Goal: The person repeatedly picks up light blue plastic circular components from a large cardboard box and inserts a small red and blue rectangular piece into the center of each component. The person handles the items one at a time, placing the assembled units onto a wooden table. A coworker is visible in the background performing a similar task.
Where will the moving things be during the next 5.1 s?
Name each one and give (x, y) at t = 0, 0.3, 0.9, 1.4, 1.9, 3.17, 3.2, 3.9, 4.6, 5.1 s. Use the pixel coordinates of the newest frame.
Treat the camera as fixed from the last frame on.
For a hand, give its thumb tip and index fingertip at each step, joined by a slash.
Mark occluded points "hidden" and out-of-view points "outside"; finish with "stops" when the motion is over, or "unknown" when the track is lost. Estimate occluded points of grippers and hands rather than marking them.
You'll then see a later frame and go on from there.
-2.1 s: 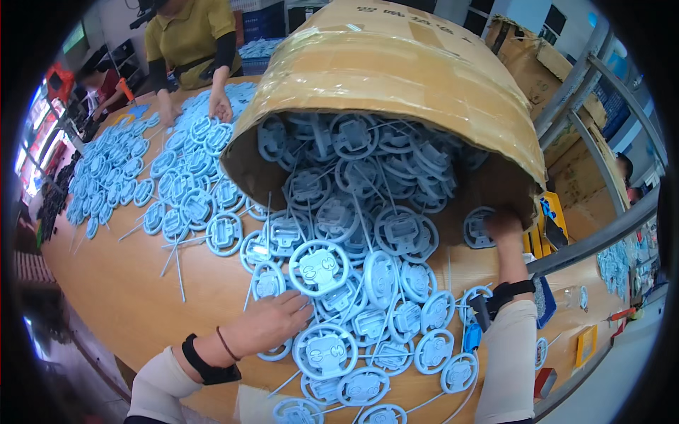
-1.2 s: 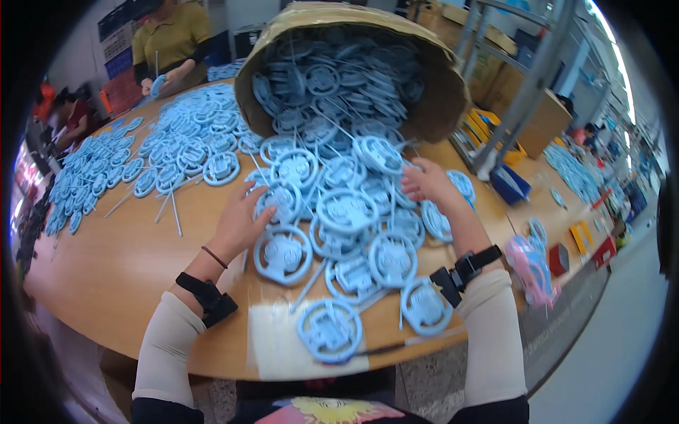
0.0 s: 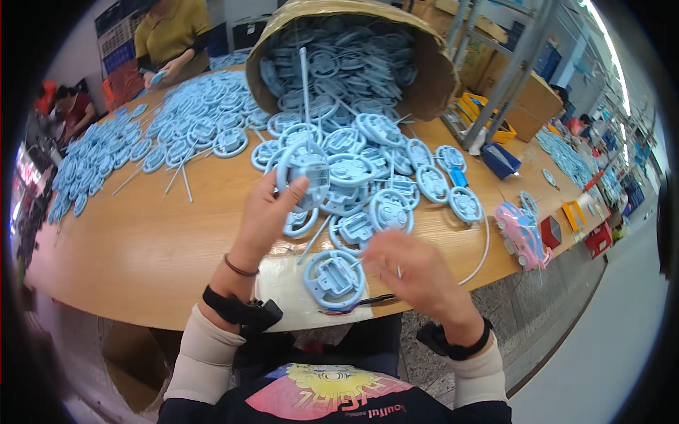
red and blue wire probe: (355, 305) (350, 309) (320, 201) (296, 201) (294, 201) (311, 188) (313, 189) (316, 193) (305, 186) (334, 167)
light blue plastic toy steering wheel: (302, 175) (289, 181) (299, 188) (283, 193) (278, 192) (289, 173) (290, 174) (301, 183) (259, 175) hidden
light blue plastic toy steering wheel: (298, 218) (298, 218) (298, 218) (298, 218) (298, 218) hidden hidden hidden hidden (286, 163)
left hand: (303, 186)/(302, 172) (265, 175)/(276, 171) (275, 186)/(285, 177) (260, 192)/(275, 182) (251, 187)/(273, 178) (261, 170)/(272, 164) (265, 170)/(276, 165) (271, 178)/(283, 171) (230, 164)/(247, 157) (302, 188)/(288, 161)
right hand: (370, 270)/(369, 254) (368, 310)/(371, 298) (339, 203)/(346, 197) (314, 202)/(322, 197) (310, 205)/(319, 197) (333, 198)/(338, 192) (334, 197)/(339, 191) (337, 199)/(340, 195) (326, 193)/(330, 188) (350, 178)/(355, 177)

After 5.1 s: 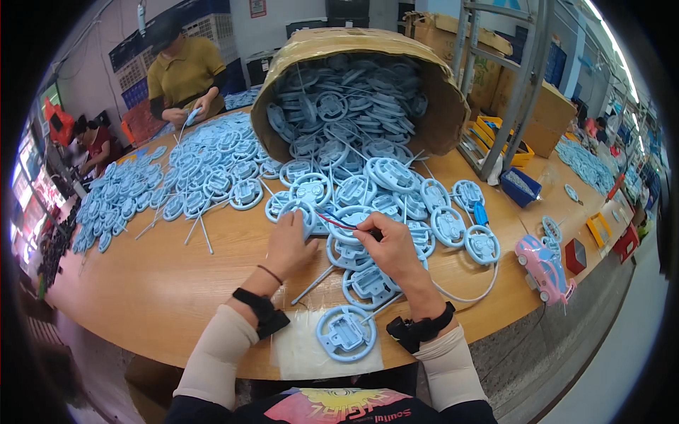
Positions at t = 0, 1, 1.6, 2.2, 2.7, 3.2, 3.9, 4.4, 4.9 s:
red and blue wire probe: (342, 224) (325, 245) (312, 252) (310, 252) (367, 204) (375, 197) (332, 234) (324, 244) (320, 242)
light blue plastic toy steering wheel: (297, 217) (308, 237) (299, 237) (299, 243) hidden hidden hidden hidden hidden
light blue plastic toy steering wheel: (312, 191) (312, 191) (312, 191) (312, 191) (312, 191) (313, 178) (319, 219) (307, 230) (284, 222)
left hand: (316, 239)/(301, 212) (282, 240)/(290, 220) (267, 237)/(284, 227) (269, 239)/(288, 229) (301, 174)/(300, 174) (325, 175)/(317, 180) (294, 229)/(302, 213) (279, 227)/(294, 219) (256, 220)/(275, 209)
right hand: (359, 234)/(364, 232) (346, 253)/(348, 249) (334, 257)/(339, 252) (334, 258)/(337, 251) (380, 217)/(384, 215) (385, 214)/(390, 212) (351, 244)/(356, 241) (343, 252)/(349, 246) (344, 248)/(348, 242)

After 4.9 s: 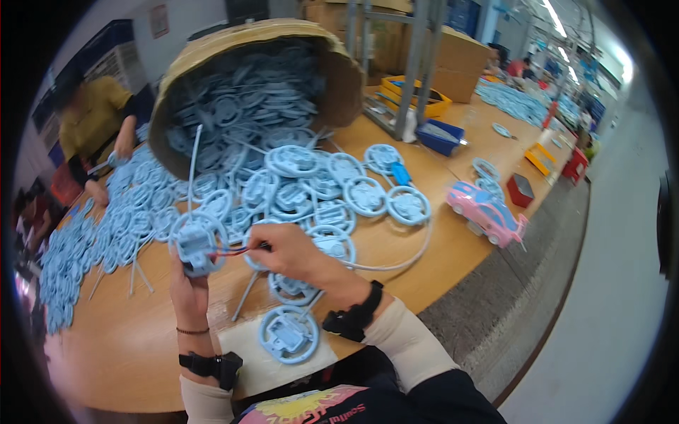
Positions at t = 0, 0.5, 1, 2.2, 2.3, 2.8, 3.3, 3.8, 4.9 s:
red and blue wire probe: (230, 252) (253, 217) (239, 244) (246, 250) (242, 251) (238, 256) (259, 221) (257, 215) (249, 220)
light blue plastic toy steering wheel: hidden (224, 204) (215, 235) (233, 242) (230, 243) (221, 252) hidden hidden hidden
left hand: (172, 248)/(187, 232) (234, 208)/(215, 196) (190, 239)/(197, 227) (205, 249)/(225, 234) (204, 248)/(225, 234) (195, 253)/(211, 238) (205, 211)/(199, 201) (207, 259)/(200, 217) (195, 253)/(204, 238)
right hand: (256, 251)/(257, 244) (273, 226)/(278, 221) (260, 248)/(264, 244) (266, 252)/(268, 247) (265, 254)/(268, 250) (259, 256)/(262, 251) (277, 230)/(280, 224) (273, 226)/(279, 220) (261, 236)/(259, 224)

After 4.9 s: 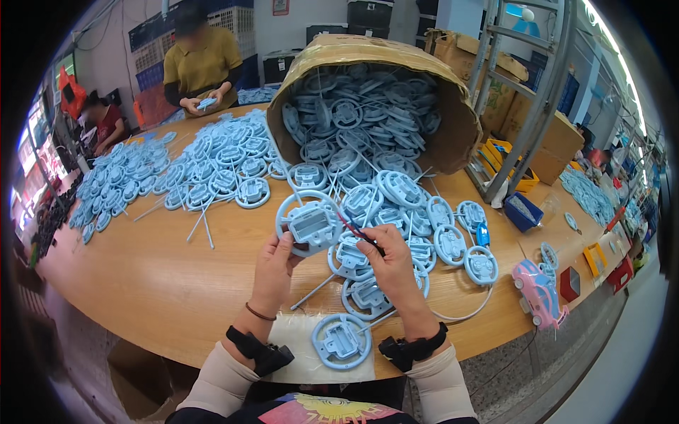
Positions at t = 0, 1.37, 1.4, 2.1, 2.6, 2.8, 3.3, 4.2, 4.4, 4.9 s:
red and blue wire probe: (353, 227) (328, 257) (327, 257) (357, 224) (361, 221) (385, 213) (332, 262) (324, 269) (327, 269) (321, 270)
light blue plastic toy steering wheel: (310, 223) (313, 244) (312, 244) hidden hidden hidden hidden hidden hidden hidden
light blue plastic toy steering wheel: (341, 340) (341, 340) (341, 340) (341, 340) (317, 347) (270, 285) (316, 252) (310, 257) (312, 256) (308, 260)
left hand: (286, 234)/(298, 224) (288, 240)/(307, 232) (288, 240)/(307, 232) (293, 241)/(298, 237) (324, 354)/(325, 330) (252, 282)/(265, 265) (290, 244)/(300, 240) (284, 251)/(294, 249) (282, 249)/(298, 246) (280, 245)/(302, 241)
right hand: (359, 245)/(361, 233) (344, 264)/(352, 259) (345, 265)/(352, 259) (371, 238)/(377, 238) (376, 238)/(383, 237) (395, 228)/(401, 229) (351, 269)/(358, 265) (343, 274)/(351, 268) (346, 274)/(352, 268) (340, 276)/(348, 270)

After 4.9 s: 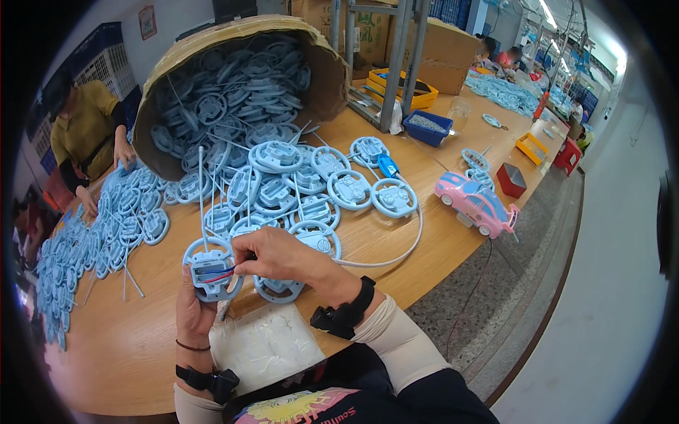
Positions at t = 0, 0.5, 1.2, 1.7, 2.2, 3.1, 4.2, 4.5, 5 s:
red and blue wire probe: (220, 276) (222, 276) (227, 270) (221, 273) (249, 199) (259, 185) (225, 266) (219, 261) (240, 221)
light blue plastic toy steering wheel: (315, 243) (315, 243) (315, 243) (315, 243) (315, 243) (245, 238) (215, 257) (195, 257) hidden
left hand: (180, 267)/(200, 254) (185, 266)/(208, 255) (191, 265)/(214, 252) (181, 269)/(200, 254) (172, 229)/(167, 212) (237, 231)/(231, 233) (188, 260)/(205, 246) (167, 260)/(183, 244) (236, 237)/(221, 239)
right hand: (240, 272)/(245, 263) (242, 272)/(246, 262) (247, 268)/(251, 263) (240, 272)/(244, 263) (266, 206)/(275, 205) (273, 201)/(281, 200) (245, 265)/(250, 258) (238, 261)/(244, 254) (258, 226)/(266, 224)

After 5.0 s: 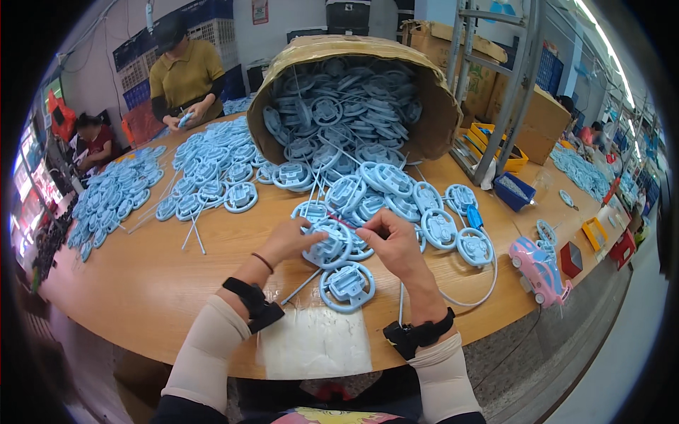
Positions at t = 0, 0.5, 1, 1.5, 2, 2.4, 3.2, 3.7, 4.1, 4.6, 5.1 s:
red and blue wire probe: (345, 222) (327, 254) (328, 250) (315, 253) (315, 250) (323, 247) (341, 227) (351, 221) (342, 231) (325, 261) (313, 261)
light blue plastic toy steering wheel: (327, 243) (316, 243) (313, 239) (318, 239) (323, 240) (295, 230) hidden hidden hidden hidden hidden
light blue plastic toy steering wheel: (347, 286) (347, 286) (347, 286) (347, 286) (347, 286) (347, 286) (350, 286) (329, 253) (313, 249) (314, 250) (305, 249)
left hand: (325, 236)/(306, 232) (295, 238)/(307, 237) (294, 239)/(304, 232) (276, 239)/(292, 231) (278, 236)/(293, 225) (257, 224)/(273, 216) (356, 307)/(339, 272) (342, 274)/(320, 222) (292, 246)/(303, 242) (289, 243)/(301, 241) (277, 243)/(298, 239)
right hand: (360, 232)/(367, 233) (347, 261)/(355, 257) (348, 258)/(355, 254) (334, 260)/(343, 254) (337, 258)/(341, 254) (341, 255)/(349, 249) (358, 236)/(367, 235) (362, 235)/(369, 231) (354, 238)/(359, 233) (345, 264)/(350, 261) (332, 267)/(338, 261)

